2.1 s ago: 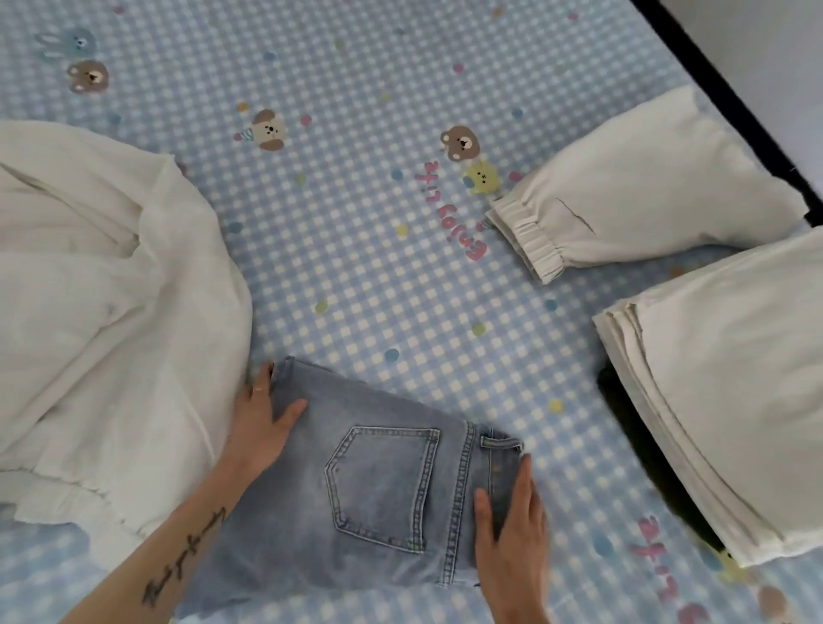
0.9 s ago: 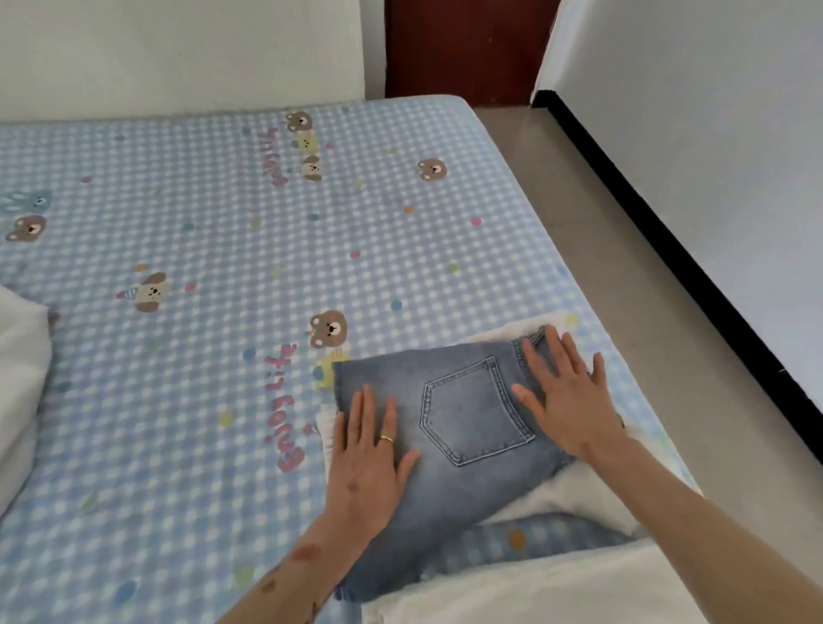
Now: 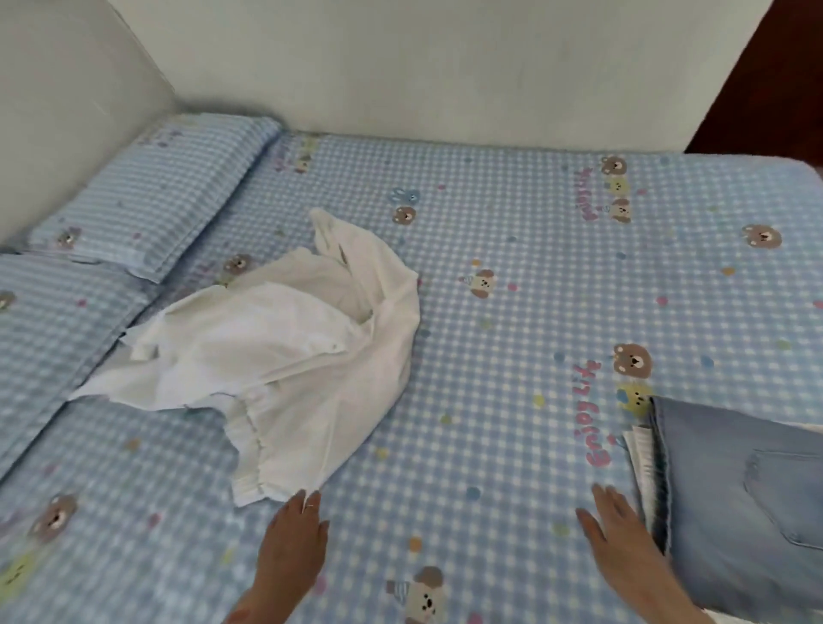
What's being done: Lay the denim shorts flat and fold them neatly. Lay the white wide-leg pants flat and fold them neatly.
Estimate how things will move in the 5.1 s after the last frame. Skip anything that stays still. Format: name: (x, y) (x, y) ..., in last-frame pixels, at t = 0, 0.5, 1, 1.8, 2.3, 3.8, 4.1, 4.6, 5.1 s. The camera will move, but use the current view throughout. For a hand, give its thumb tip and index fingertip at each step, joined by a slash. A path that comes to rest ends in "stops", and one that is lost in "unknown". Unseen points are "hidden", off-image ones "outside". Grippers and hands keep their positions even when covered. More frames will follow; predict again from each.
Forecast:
white wide-leg pants: (289, 360) (289, 360) (281, 370) (182, 448) outside hidden outside (71, 612) (98, 600)
left hand: (323, 584)/(312, 541) (186, 506)/(186, 470) (188, 492)/(178, 433) outside unknown
right hand: (578, 504)/(596, 476) (225, 506)/(246, 453) (235, 496)/(210, 487) outside unknown

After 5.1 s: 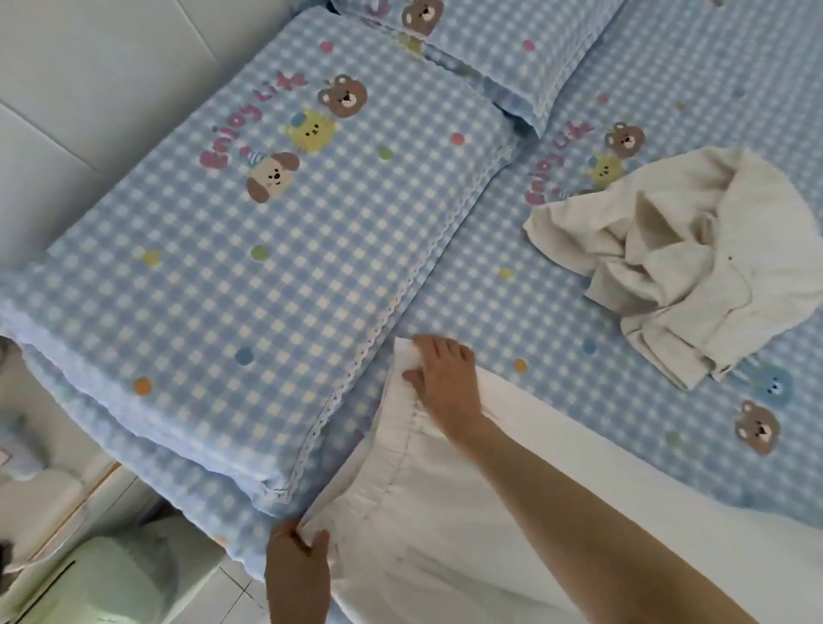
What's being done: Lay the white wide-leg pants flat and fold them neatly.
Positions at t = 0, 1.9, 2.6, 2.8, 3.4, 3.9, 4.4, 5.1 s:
white wide-leg pants: (514, 540) (782, 440) outside outside outside outside (816, 467) (768, 472)
left hand: (326, 542)/(303, 521) (744, 392)/(718, 360) outside outside outside outside outside (745, 411)/(714, 368)
right hand: (408, 374)/(415, 342) outside outside outside outside outside outside (784, 423)/(783, 387)

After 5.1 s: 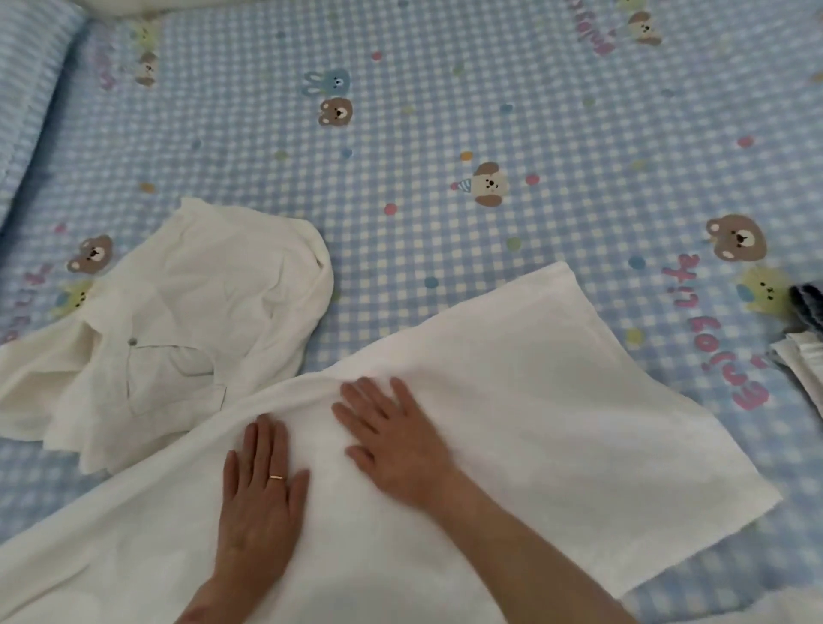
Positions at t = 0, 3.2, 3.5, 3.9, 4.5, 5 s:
white wide-leg pants: (360, 515) outside (305, 616) (297, 535) (343, 511) (343, 511)
left hand: (299, 465)/(271, 429) outside outside (75, 472)/(93, 471) (169, 526)/(157, 483) (242, 573)/(229, 520)
right hand: (355, 441)/(342, 399) (757, 544)/(806, 530) (770, 431)/(778, 437) (601, 263)/(608, 288) (472, 326)/(495, 287) (324, 505)/(359, 450)

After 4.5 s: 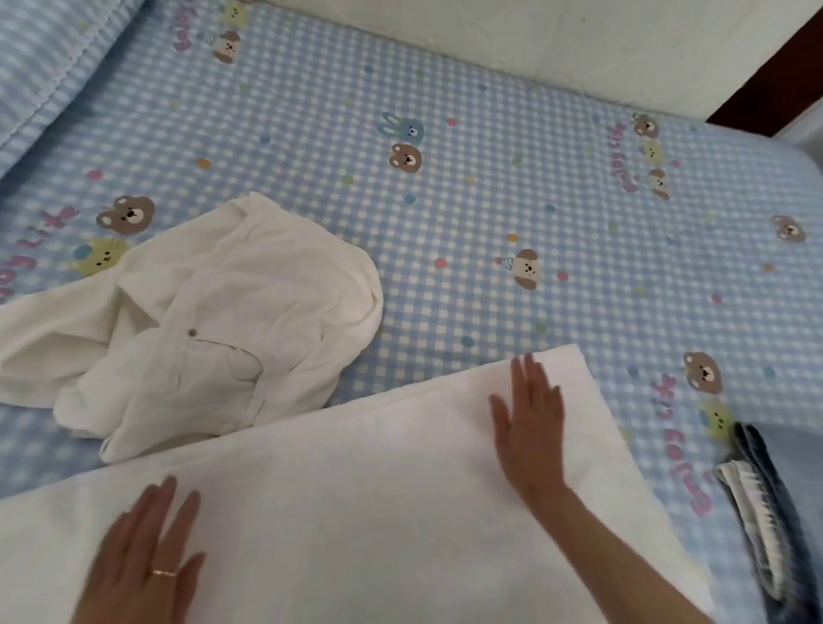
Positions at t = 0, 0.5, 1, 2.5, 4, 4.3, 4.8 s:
white wide-leg pants: (321, 534) (321, 534) (321, 534) (413, 548) (479, 516) (508, 499) (352, 569)
left hand: (192, 537)/(178, 486) (250, 597)/(234, 536) outside outside (526, 392)/(523, 351) (579, 364)/(578, 357) (282, 401)/(302, 403)
right hand: (513, 398)/(538, 368) (366, 542)/(389, 489) outside (366, 558)/(366, 542) (645, 550)/(665, 533) (665, 549)/(666, 541) outside

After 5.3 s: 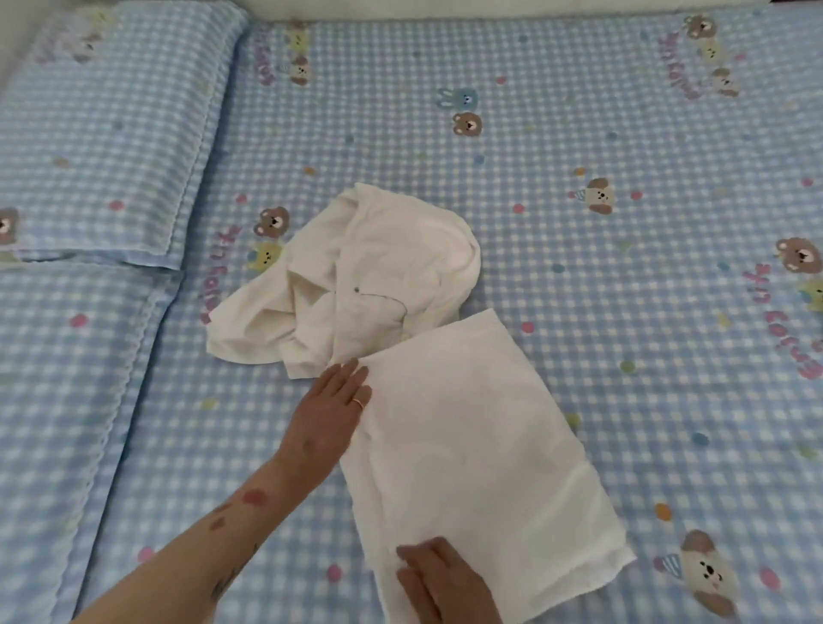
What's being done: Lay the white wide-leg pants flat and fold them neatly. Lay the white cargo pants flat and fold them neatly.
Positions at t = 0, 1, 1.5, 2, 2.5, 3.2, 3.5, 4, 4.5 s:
white wide-leg pants: (476, 463) (514, 505) (538, 532) outside outside outside stops
white cargo pants: (354, 283) (354, 283) (354, 283) (354, 283) (354, 283) (354, 283) (354, 283) (354, 283) (367, 294)
left hand: (337, 416)/(361, 393) (435, 584)/(376, 547) (454, 496)/(432, 434) outside outside outside (731, 491)/(673, 446) (359, 474)/(335, 449) (338, 356)/(333, 310)
right hand: (398, 556)/(401, 556) (622, 550)/(657, 502) (613, 539)/(649, 500) outside outside outside outside (471, 410)/(467, 395) (393, 393)/(421, 347)

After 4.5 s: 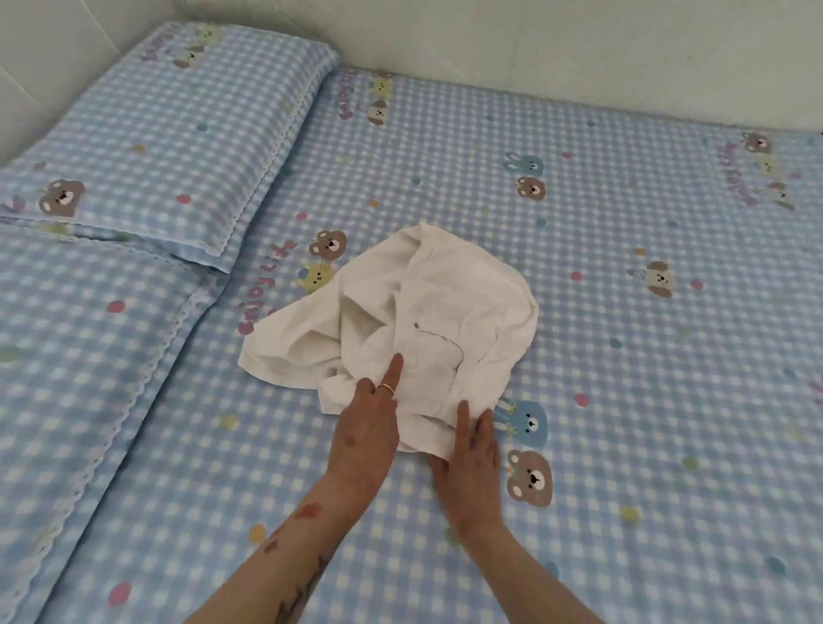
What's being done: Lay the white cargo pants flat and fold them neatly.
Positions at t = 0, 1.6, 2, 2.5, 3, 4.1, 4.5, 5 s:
white cargo pants: (405, 335) hidden outside outside outside (584, 612) (623, 588) (576, 620)

